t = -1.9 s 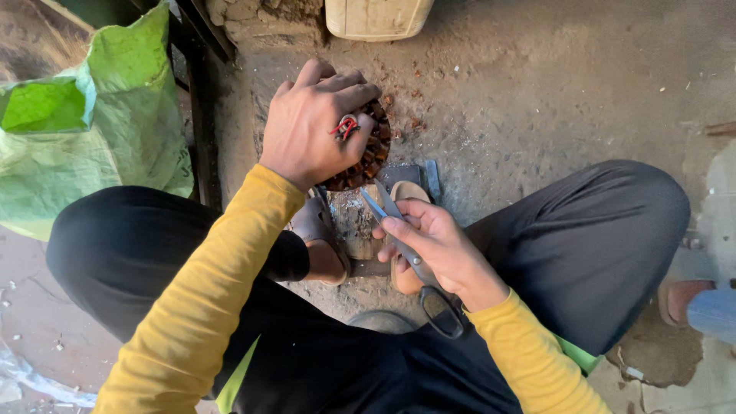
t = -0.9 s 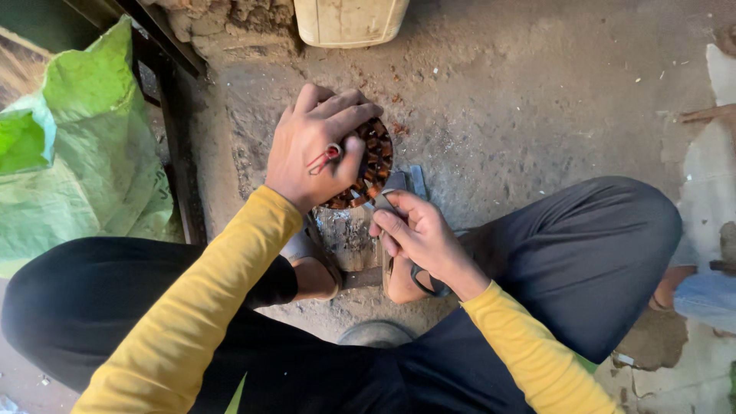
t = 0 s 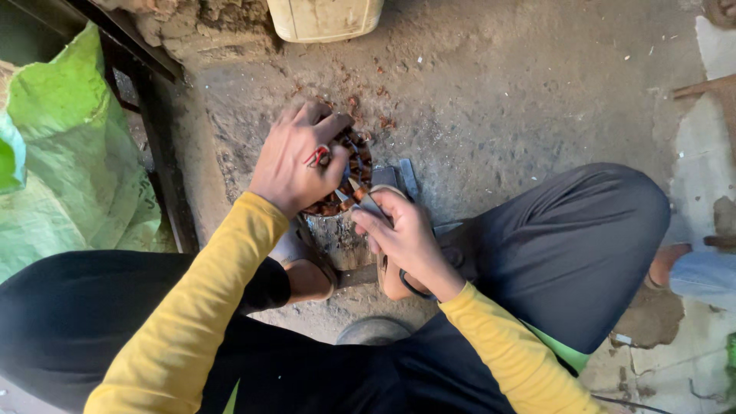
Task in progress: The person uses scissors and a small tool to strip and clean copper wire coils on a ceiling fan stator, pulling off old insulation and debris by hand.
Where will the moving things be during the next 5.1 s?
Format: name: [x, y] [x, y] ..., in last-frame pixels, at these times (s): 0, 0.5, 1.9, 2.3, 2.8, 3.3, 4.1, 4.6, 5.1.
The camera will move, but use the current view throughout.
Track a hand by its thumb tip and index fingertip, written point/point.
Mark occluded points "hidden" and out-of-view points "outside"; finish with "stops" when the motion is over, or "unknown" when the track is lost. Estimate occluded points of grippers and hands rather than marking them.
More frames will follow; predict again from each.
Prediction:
round fan stator with copper coils: [325, 168] [341, 175] [303, 139] [313, 151] [322, 166] [313, 153] [295, 142] stops
black-handled steel scissors: [389, 236] [390, 264] [380, 252] [382, 247] [384, 238] [390, 239] [366, 253] stops
left hand: [343, 150]/[347, 119] [357, 190]/[372, 138] [317, 118]/[286, 95] [324, 133]/[300, 110] [331, 154]/[331, 119] [326, 152]/[305, 113] [301, 123]/[278, 98] stops
right hand: [357, 212]/[358, 210] [354, 219]/[359, 241] [352, 214]/[346, 222] [350, 212]/[350, 222] [351, 211]/[351, 217] [362, 195]/[362, 205] [338, 219]/[333, 221] stops

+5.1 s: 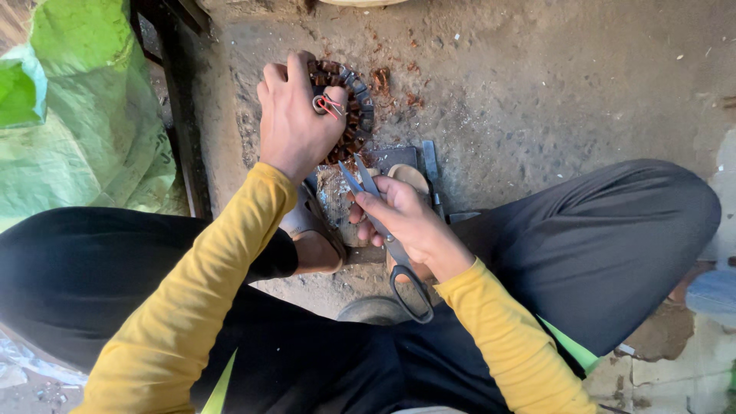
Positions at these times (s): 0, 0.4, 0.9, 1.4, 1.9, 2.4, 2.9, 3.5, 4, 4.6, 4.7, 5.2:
round fan stator with copper coils: [327, 112] [327, 112] [342, 124] [333, 123] [359, 134] [320, 110] [346, 149] [334, 150] [326, 126] [325, 133] [331, 135] [356, 130]
black-handled steel scissors: [388, 233] [387, 234] [393, 228] [391, 227] [400, 235] [397, 218] [414, 201] [416, 178] [406, 223] [398, 238] [400, 236] [406, 224]
small clump of copper wire: hidden hidden hidden hidden hidden hidden [380, 156] [394, 134] [432, 106] stops
left hand: [330, 92]/[307, 62] [331, 92]/[307, 65] [352, 112]/[334, 57] [344, 108]/[335, 74] [373, 155]/[381, 84] [322, 96]/[293, 62] [351, 136]/[372, 104] [354, 141]/[348, 108] [340, 113]/[340, 76] [350, 124]/[348, 79] [353, 132]/[350, 82] [366, 150]/[380, 87]
right hand: [360, 196]/[355, 199] [361, 197]/[358, 200] [365, 184]/[364, 192] [363, 182]/[363, 197] [372, 177]/[368, 189] [372, 167]/[371, 161] [386, 162]/[385, 153] [394, 144]/[396, 130] [390, 166]/[383, 174] [367, 191]/[358, 197] [368, 190]/[361, 197] [377, 184]/[375, 198]

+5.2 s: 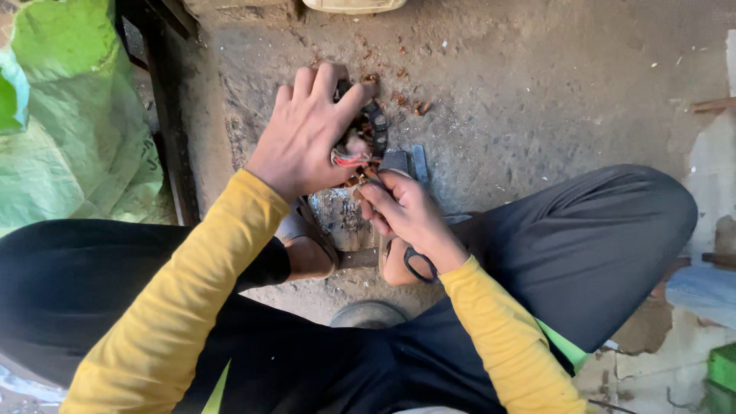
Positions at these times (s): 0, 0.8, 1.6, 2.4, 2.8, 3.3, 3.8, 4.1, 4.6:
round fan stator with copper coils: [343, 131] [312, 116] [327, 121] [310, 112] [313, 105] [319, 111] [326, 117] [323, 137] [335, 126]
black-handled steel scissors: [396, 224] [380, 230] [380, 226] [381, 223] [369, 227] [373, 231] [382, 220] [381, 222] [389, 214]
left hand: [353, 151]/[366, 87] [315, 98]/[296, 62] [326, 106]/[307, 80] [326, 115]/[286, 61] [318, 92]/[267, 56] [328, 104]/[276, 60] [335, 126]/[313, 57] [333, 123]/[315, 93] [350, 138]/[321, 71]
right hand: [366, 185]/[364, 199] [351, 188]/[346, 193] [350, 181]/[347, 190] [355, 178]/[350, 183] [342, 182]/[337, 184] [345, 180]/[340, 183] [345, 181]/[342, 185] [341, 186]/[348, 197] [360, 161]/[363, 174]

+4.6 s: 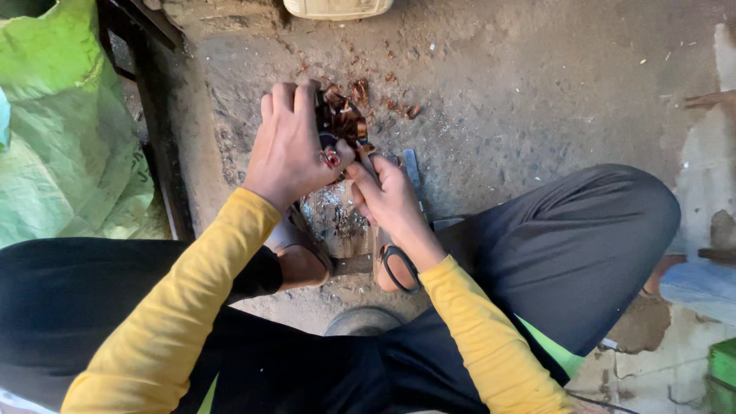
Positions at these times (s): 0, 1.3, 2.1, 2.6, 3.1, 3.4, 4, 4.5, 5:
round fan stator with copper coils: [327, 136] [329, 121] [321, 141] [316, 146] [316, 154] [320, 156] [336, 164] stops
black-handled steel scissors: [383, 221] [371, 229] [384, 222] [391, 195] [395, 183] [401, 194] [398, 182] [390, 201] [402, 188]
left hand: [341, 147]/[311, 82] [335, 129]/[301, 78] [335, 142]/[298, 97] [338, 168]/[302, 89] [347, 183]/[308, 120] [344, 186]/[316, 116] [358, 196]/[337, 122] [354, 191]/[326, 136] [354, 190]/[328, 135]
right hand: [353, 169]/[356, 181] [341, 185]/[339, 191] [360, 173]/[359, 180] [356, 165]/[369, 139] [365, 160]/[375, 148] [363, 161]/[382, 144] [358, 164]/[358, 138] [357, 173]/[359, 158] [362, 173]/[365, 156]

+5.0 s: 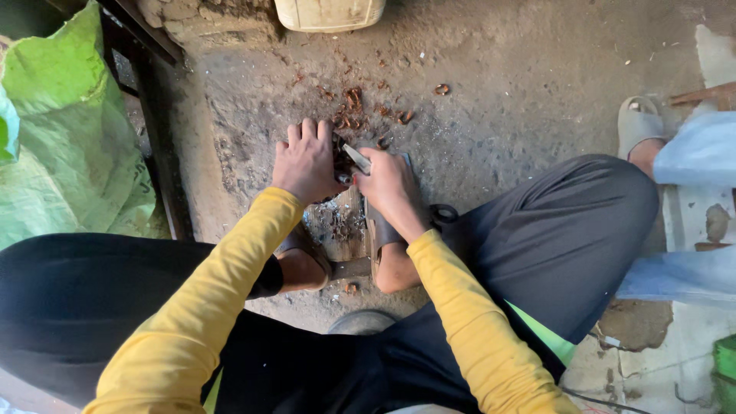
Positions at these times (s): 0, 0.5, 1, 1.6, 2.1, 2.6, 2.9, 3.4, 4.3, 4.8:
round fan stator with copper coils: [324, 163] [312, 136] [348, 120] [353, 166] [303, 144] [291, 132] [307, 135] [316, 145] [320, 139] [341, 146]
black-handled steel scissors: [394, 186] [398, 186] [422, 176] [436, 187] [411, 292] [372, 271] [369, 266] [356, 239] [376, 252] [365, 231]
left hand: [347, 189]/[320, 136] [321, 152]/[292, 94] [353, 152]/[328, 53] [296, 132]/[341, 142] [243, 133]/[268, 126] [229, 134]/[253, 124] [243, 143]/[259, 116] [251, 153]/[272, 133] [261, 143]/[282, 134] [284, 157]/[305, 152]
right hand: [354, 173]/[358, 155] [369, 153]/[369, 149] [378, 143]/[377, 124] [375, 203]/[352, 177] [411, 222]/[387, 239] [365, 256]/[356, 254] [362, 237]/[357, 230] [347, 213]/[349, 213] [361, 218]/[360, 213] [355, 202]/[361, 200]

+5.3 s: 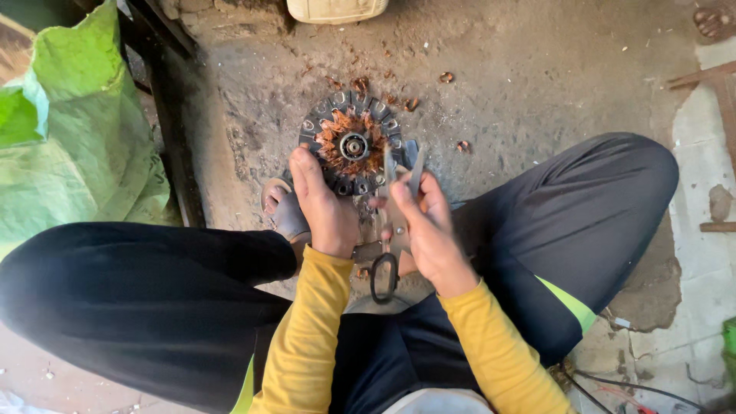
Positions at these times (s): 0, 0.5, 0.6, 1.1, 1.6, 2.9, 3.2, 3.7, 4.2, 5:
round fan stator with copper coils: [352, 144] [372, 157] [369, 157] [336, 142] [342, 148] [351, 149] [356, 142] [346, 144] [360, 155] [337, 158]
black-handled steel scissors: [396, 222] [440, 189] [438, 188] [403, 242] [393, 222] [381, 232] [388, 246] [400, 205] [430, 179] [392, 235]
left hand: [296, 156]/[317, 142] [314, 139]/[346, 128] [316, 140]/[345, 129] [281, 141]/[305, 138] [293, 145]/[310, 141] [302, 157]/[321, 164] [319, 155]/[320, 150] [286, 155]/[311, 138] [304, 132]/[337, 122] [298, 141]/[311, 142]
right hand: [397, 188]/[399, 185] [430, 155]/[433, 152] [427, 154]/[430, 152] [380, 205]/[382, 204] [369, 195]/[377, 194] [367, 197]/[368, 202] [377, 201]/[379, 204] [408, 162]/[408, 160] [421, 136]/[425, 139] [370, 199]/[376, 204]

